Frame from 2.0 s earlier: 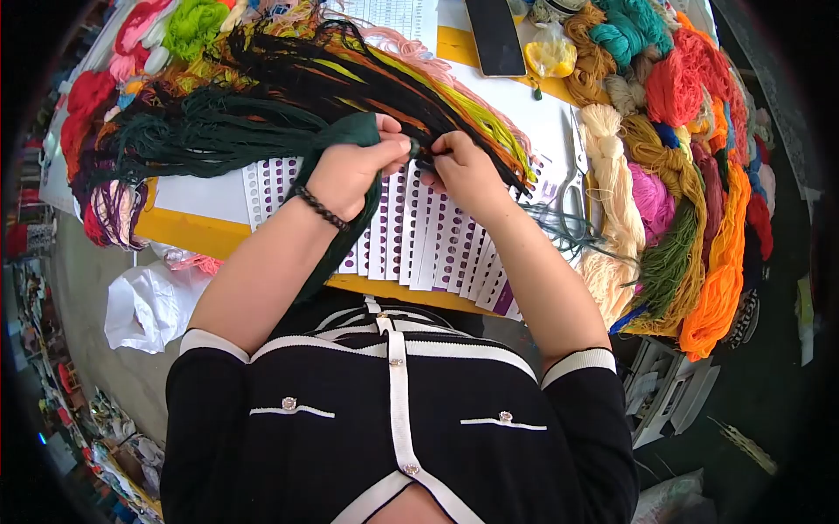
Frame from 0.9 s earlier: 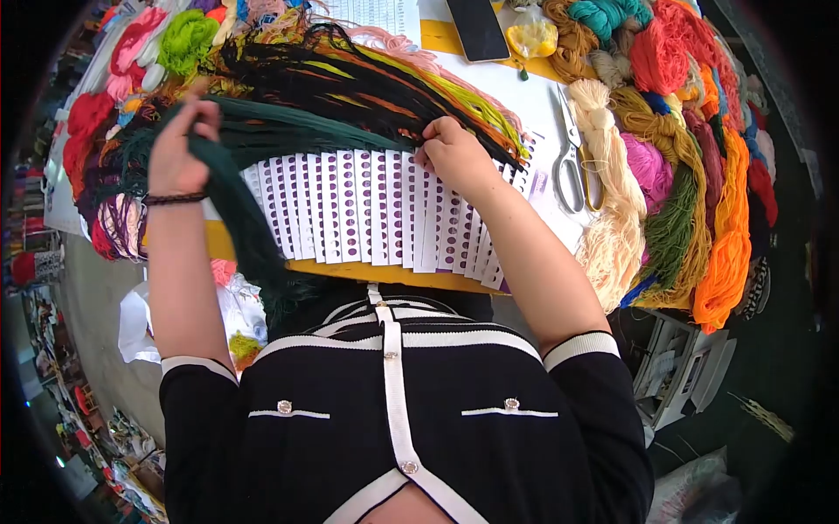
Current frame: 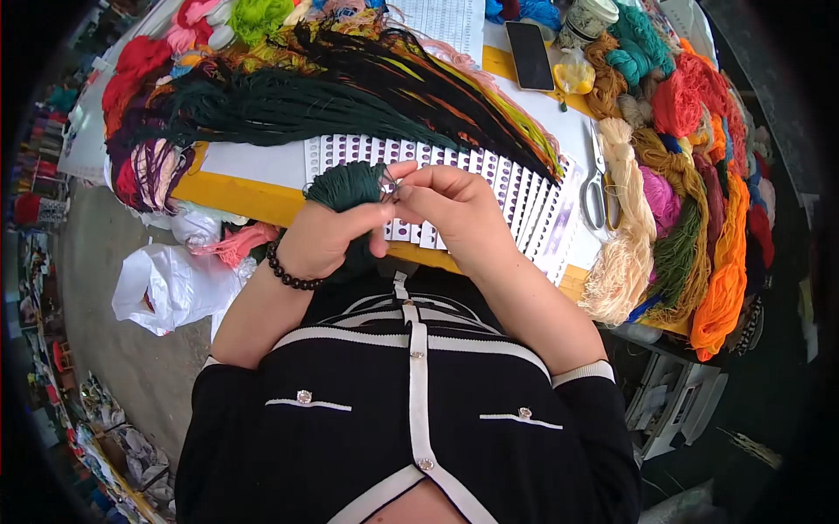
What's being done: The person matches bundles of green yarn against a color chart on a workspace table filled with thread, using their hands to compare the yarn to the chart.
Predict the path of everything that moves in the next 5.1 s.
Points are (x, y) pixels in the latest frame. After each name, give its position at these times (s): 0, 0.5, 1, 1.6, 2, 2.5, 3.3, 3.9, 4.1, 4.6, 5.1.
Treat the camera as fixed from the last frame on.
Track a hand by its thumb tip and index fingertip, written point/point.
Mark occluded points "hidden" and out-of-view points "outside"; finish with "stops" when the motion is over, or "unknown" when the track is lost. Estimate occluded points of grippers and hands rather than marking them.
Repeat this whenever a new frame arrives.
dark green yarn skein: (346, 187) (346, 196) (314, 186) (338, 196) (330, 195) (317, 207) (228, 253) (371, 203) (357, 218) (225, 253) (428, 151)
small bunch of dark green strands: hidden hidden (406, 194) (403, 180) (404, 179) (403, 193) (471, 222) (449, 230) (476, 243) (642, 259) (584, 212)
left hand: (387, 211)/(409, 171) (386, 217)/(409, 178) (346, 192)/(370, 159) (379, 209)/(396, 167) (364, 199)/(390, 173) (369, 232)/(387, 207) (145, 224)/(158, 164) (429, 219)/(433, 235) (420, 233)/(420, 251) (108, 204)/(118, 185) (465, 136)/(473, 145)
right hand: (403, 194)/(391, 189) (389, 204)/(383, 201) (433, 163)/(424, 170) (385, 195)/(381, 201) (388, 199)/(382, 193) (429, 186)/(432, 180) (576, 187)/(563, 186) (470, 233)/(460, 216) (497, 247)/(493, 243) (762, 247)/(761, 247) (489, 161)/(487, 169)

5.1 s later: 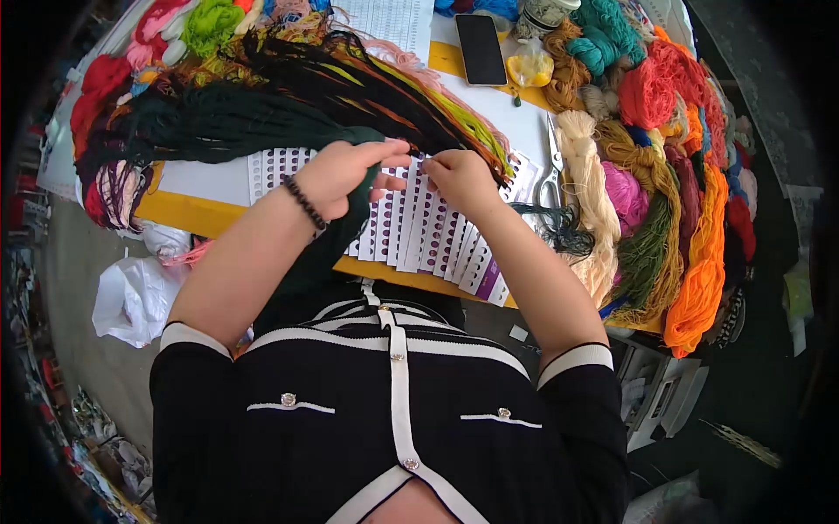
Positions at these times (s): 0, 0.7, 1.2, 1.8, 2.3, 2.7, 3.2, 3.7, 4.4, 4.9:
dark green yarn skein: (357, 164) (369, 139) (372, 128) (276, 141) (290, 166) (284, 197) (283, 208) (267, 209) stops
small bunch of dark green strands: (535, 215) (535, 209) (536, 218) (354, 126) hidden hidden hidden hidden hidden hidden
left hand: (393, 145)/(406, 152) (419, 161)/(416, 149) (419, 141)/(418, 132) (277, 74)/(287, 67) (326, 192)/(356, 154) (324, 220)/(349, 175) (320, 227)/(344, 185) (306, 217)/(332, 191) (313, 204)/(331, 202) (307, 199)/(324, 199)
right hand: (428, 166)/(429, 174) (429, 155)/(430, 174) (443, 152)/(439, 153) (435, 157)/(436, 157) (352, 175)/(349, 174) (331, 194)/(320, 195) (322, 214)/(316, 215) (326, 215)/(321, 208) stops

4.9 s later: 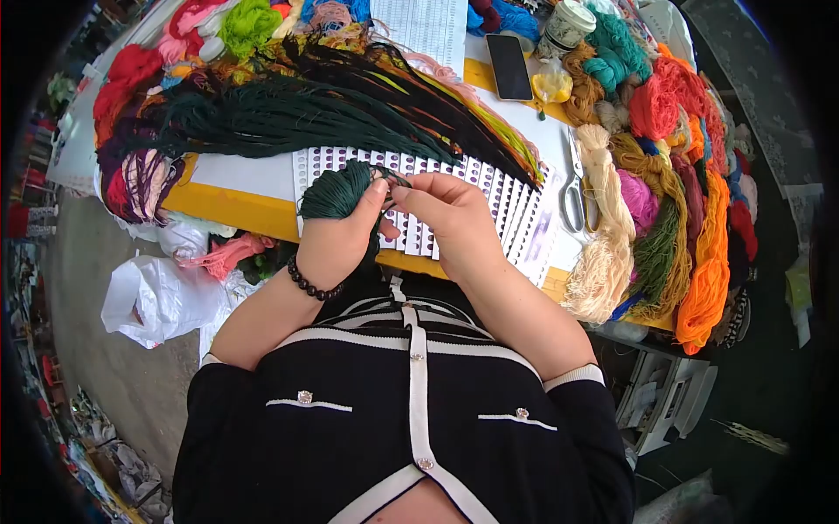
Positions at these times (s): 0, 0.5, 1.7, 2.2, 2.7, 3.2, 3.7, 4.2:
dark green yarn skein: (336, 193) (347, 191) (351, 195) (260, 235) (203, 281) (264, 237) (409, 131) (432, 146)
small bunch of dark green strands: (395, 179) (412, 174) (418, 185) (498, 231) (634, 240) (590, 224) (596, 226) (590, 226)
left hand: (382, 183)/(395, 186) (387, 203)/(404, 167) (386, 208)/(409, 179) (172, 204)/(173, 169) (119, 266)/(116, 253) (317, 211)/(346, 187) (454, 132)/(458, 137) (475, 157)/(472, 158)
right hand: (404, 196)/(396, 190) (410, 188)/(402, 189) (407, 197)/(401, 193) (654, 178)/(646, 164) (750, 230)/(745, 221) (599, 166)/(594, 166) (496, 171)/(492, 181) (485, 163)/(481, 177)

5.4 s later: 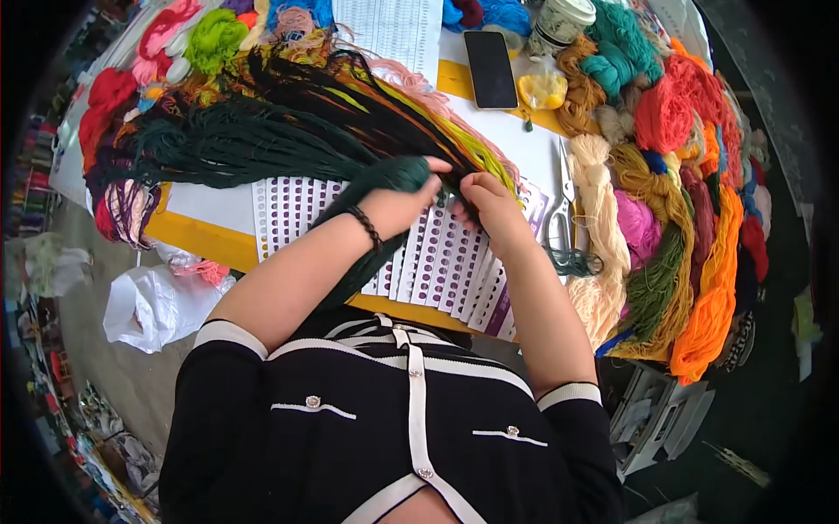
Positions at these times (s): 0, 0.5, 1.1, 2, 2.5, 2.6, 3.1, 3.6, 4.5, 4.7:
dark green yarn skein: (391, 177) (220, 179) (280, 256) (256, 275) (268, 274) (269, 272) (271, 274) (278, 271) stops
small bunch of dark green strands: (461, 204) (335, 146) hidden hidden hidden hidden hidden hidden hidden hidden
small bunch of dark green strands: hidden hidden hidden (305, 286) (315, 269) (317, 269) (317, 268) (323, 268) (332, 272) (333, 271)
left hand: (434, 181)/(445, 169) (197, 103)/(208, 88) (322, 280)/(343, 227) (301, 274)/(318, 273) (306, 288)/(325, 259) (308, 288)/(326, 257) (310, 290)/(327, 273) (309, 295)/(331, 247) stops
right hand: (468, 188)/(463, 187) (461, 195)/(458, 192) (322, 268)/(316, 265) (314, 299)/(308, 293) (327, 285)/(319, 280) (330, 283)/(322, 277) (325, 286)/(317, 283) (323, 282)/(319, 278) (327, 287)/(326, 286) (328, 286)/(327, 287)

